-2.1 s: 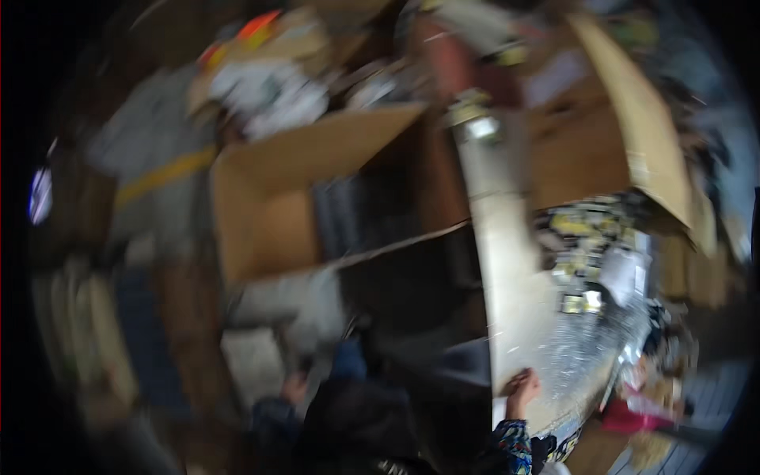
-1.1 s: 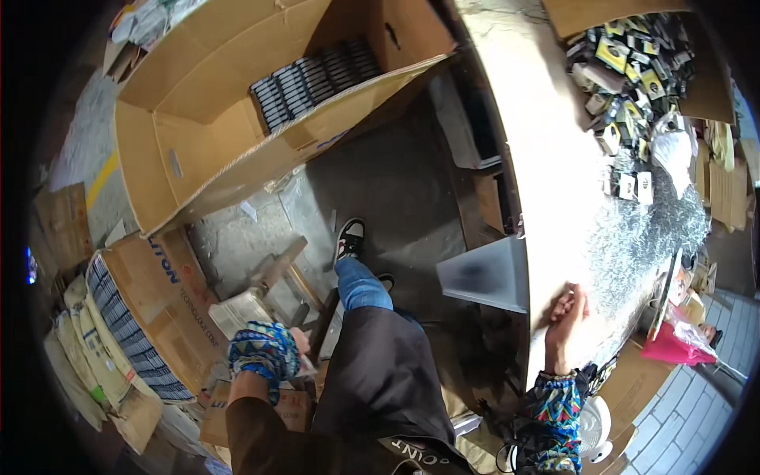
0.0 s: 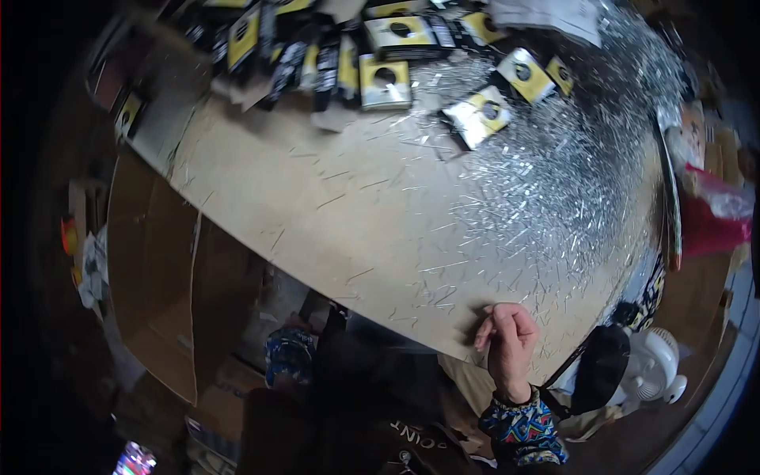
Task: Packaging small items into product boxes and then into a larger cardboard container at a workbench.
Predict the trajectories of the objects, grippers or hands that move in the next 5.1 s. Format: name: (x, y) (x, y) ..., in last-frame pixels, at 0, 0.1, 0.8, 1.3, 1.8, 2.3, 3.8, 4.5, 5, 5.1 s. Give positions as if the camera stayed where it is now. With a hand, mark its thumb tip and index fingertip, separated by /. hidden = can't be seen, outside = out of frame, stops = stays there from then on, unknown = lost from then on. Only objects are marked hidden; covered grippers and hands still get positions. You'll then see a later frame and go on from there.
yellow and black product box: (477, 116) (477, 116) (477, 116) (477, 116) (477, 116) (477, 116) (440, 106) (392, 137) (438, 136) (427, 183)
left hand: (296, 403)/(289, 403) (295, 328)/(287, 329) (293, 305)/(290, 300) (286, 305)/(284, 301) (292, 285)/(292, 284) (264, 286)/(263, 273) (442, 116)/(435, 68) (380, 139)/(364, 72) (427, 146)/(422, 114) (433, 139)/(429, 141)
right hand: (500, 308)/(487, 311) (480, 325)/(466, 328) (410, 372)/(404, 369) (413, 329)/(411, 328) (410, 327)/(413, 328) (402, 334)/(403, 327) (431, 210)/(446, 187) (482, 287)/(520, 273) (428, 269)/(451, 240) (425, 273)/(444, 242)

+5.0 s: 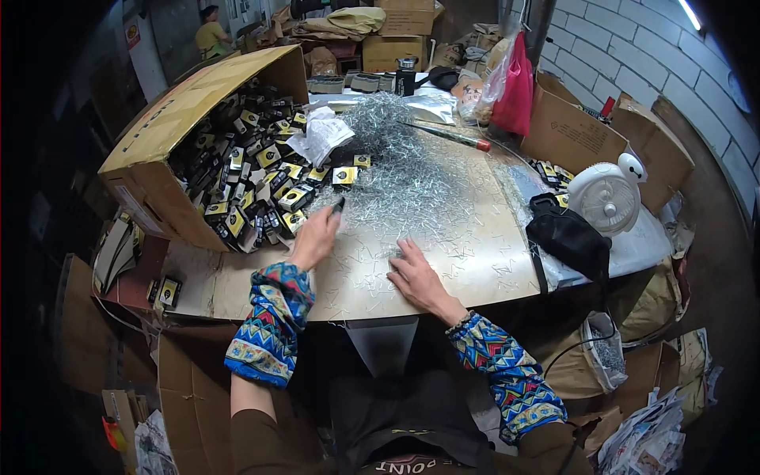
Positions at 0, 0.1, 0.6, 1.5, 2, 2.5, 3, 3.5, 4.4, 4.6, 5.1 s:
yellow and black product box: (337, 208) (342, 222) (306, 352) (393, 395) (385, 394) (377, 380) (373, 367) (380, 357) (211, 283) (199, 284) (159, 289)
left hand: (339, 218)/(331, 211) (333, 206)/(339, 215) (296, 331)/(308, 330) (389, 386)/(388, 378) (397, 402)/(370, 376) (391, 387)/(359, 354) (397, 367)/(359, 343) (396, 363)/(368, 340) (222, 287)/(197, 277) (179, 261)/(195, 258) unknown
right hand: (388, 276)/(388, 256) (387, 279)/(385, 258) (376, 261)/(371, 244) (396, 339)/(376, 328) (399, 384)/(388, 375) (391, 370)/(390, 365) (392, 363)/(386, 351) (389, 354)/(385, 342) (416, 312)/(411, 306) (437, 293)/(433, 286) (411, 308)/(405, 301)

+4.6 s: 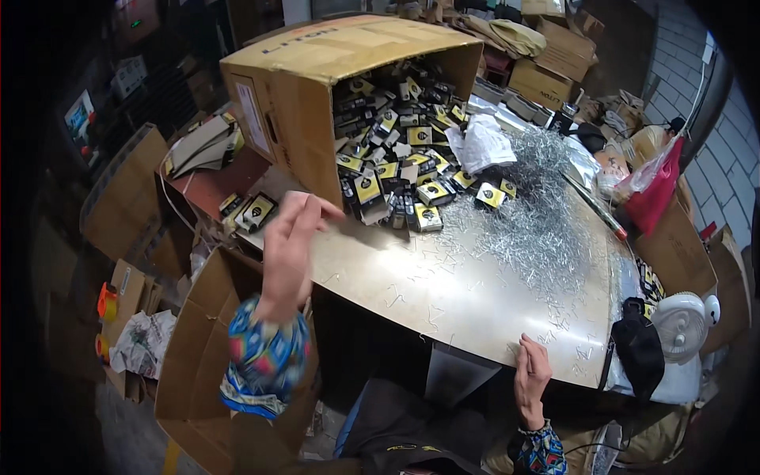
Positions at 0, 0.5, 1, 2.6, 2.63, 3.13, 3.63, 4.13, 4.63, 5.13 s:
yellow and black product box: (285, 233) (253, 237) (277, 224) (240, 220) stops
yellow and black product box: hidden hidden hidden (376, 189) (380, 193) (406, 278) (379, 385) (424, 420) (426, 422) (406, 418)
right hand: (517, 349)/(517, 341) (490, 353)/(489, 345) (487, 345)/(486, 338) (494, 290)/(496, 271) (498, 288)/(501, 270) (491, 301)/(499, 281) (469, 311)/(472, 286) (446, 324)/(455, 300) (461, 388)/(450, 381) (431, 427)/(430, 414)

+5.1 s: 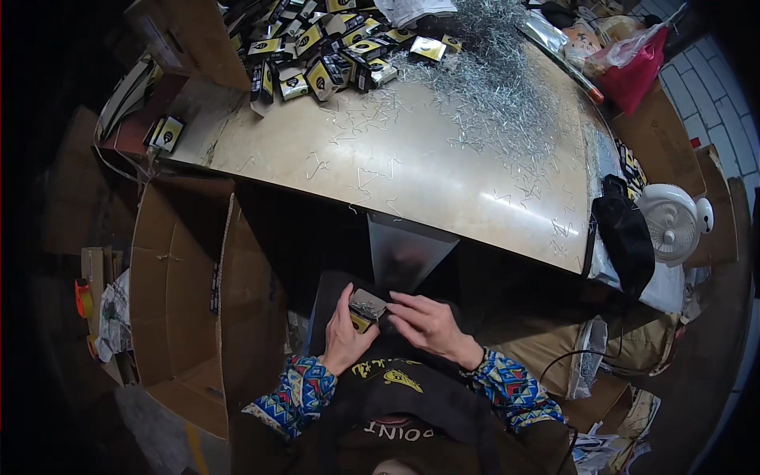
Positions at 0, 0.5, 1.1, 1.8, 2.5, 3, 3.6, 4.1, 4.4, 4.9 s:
yellow and black product box: (365, 312) (388, 301) (385, 287) (376, 291) (178, 123) stops
yellow and black product box: hidden hidden hidden hidden (303, 79) (310, 123) (344, 293) (381, 312) (381, 296) (369, 310)
left hand: (376, 326)/(350, 285) (403, 313)/(380, 274) (395, 297)/(378, 267) (390, 300)/(373, 271) (319, 80)/(306, 65) (313, 141)/(292, 96) (345, 278)/(348, 271) (382, 300)/(382, 289) (400, 314)/(377, 283) (375, 327)/(362, 284)
right hand: (396, 322)/(391, 306) (401, 286)/(404, 279) (396, 297)/(390, 284) (389, 295)/(388, 283) (492, 148)/(497, 132) (440, 184)/(439, 165) (416, 174)/(417, 147) (421, 265)/(406, 247) (395, 306)/(389, 293) (393, 299)/(395, 291)

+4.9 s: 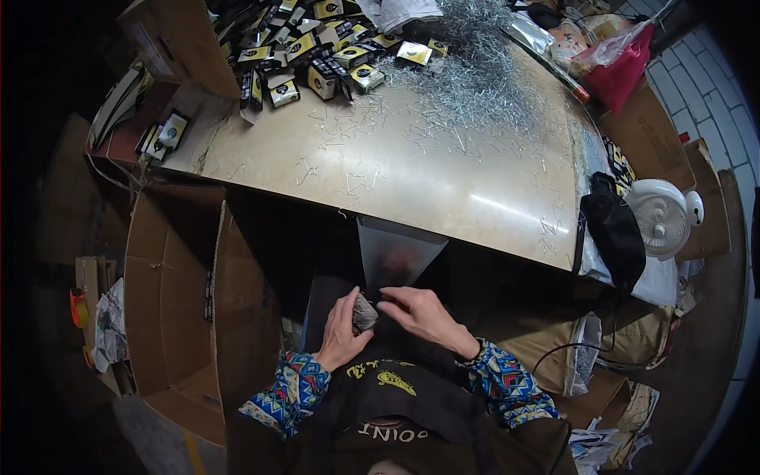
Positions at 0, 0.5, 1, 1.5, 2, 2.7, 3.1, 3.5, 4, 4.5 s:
yellow and black product box: (362, 313) (386, 276) (388, 269) (377, 259) (381, 260) (387, 264) (387, 259) (395, 248) (398, 255) (390, 255)
left hand: (368, 330)/(354, 288) (394, 292)/(374, 242) (403, 282)/(379, 245) (400, 276)/(370, 235) (398, 275)/(371, 223) (398, 278)/(383, 228) (398, 275)/(378, 220) (406, 265)/(380, 213) (408, 268)/(388, 224) (402, 270)/(385, 224)
right hand: (385, 302)/(386, 294) (410, 262)/(407, 249) (401, 262)/(401, 241) (411, 253)/(411, 244) (404, 273)/(403, 233) (401, 252)/(406, 243) (407, 241)/(409, 229) (427, 223)/(425, 217) (403, 243)/(408, 226) (408, 251)/(405, 239)

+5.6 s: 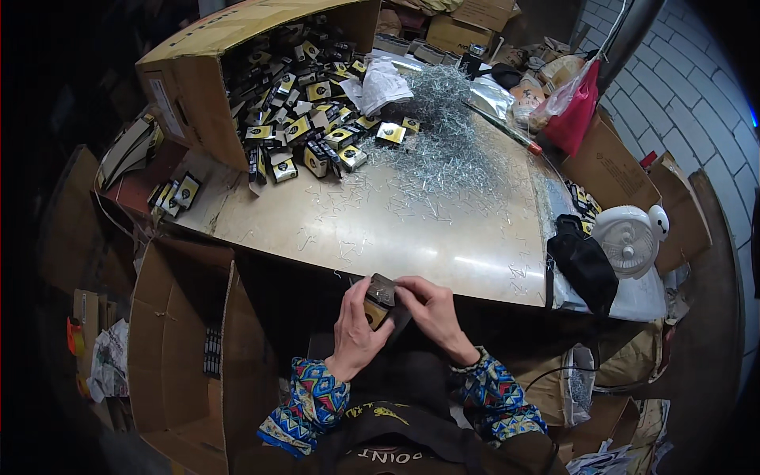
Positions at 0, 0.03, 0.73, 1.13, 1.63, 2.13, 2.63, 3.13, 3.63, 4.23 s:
yellow and black product box: (378, 306) (379, 304) (381, 305) (376, 308) (370, 309) (429, 246) (305, 217) (202, 194) stops
clump of metal pins: hidden hidden hidden hidden hidden hidden hidden (452, 210) (449, 194) (435, 177)
left hand: (393, 318)/(364, 279) (393, 317)/(364, 277) (395, 315)/(370, 285) (384, 316)/(364, 289) (380, 307)/(361, 290) (375, 291)/(364, 270) (228, 200)/(215, 182) (327, 203)/(329, 182) (399, 191)/(399, 161) (423, 164)/(410, 153)
right hand: (401, 289)/(398, 281) (405, 284)/(402, 277) (386, 307)/(385, 292) (382, 302)/(381, 289) (375, 309)/(374, 297) (437, 252)/(434, 235) (417, 193)/(423, 174) (438, 214)/(448, 198) (441, 196)/(441, 178) (451, 169)/(468, 168)

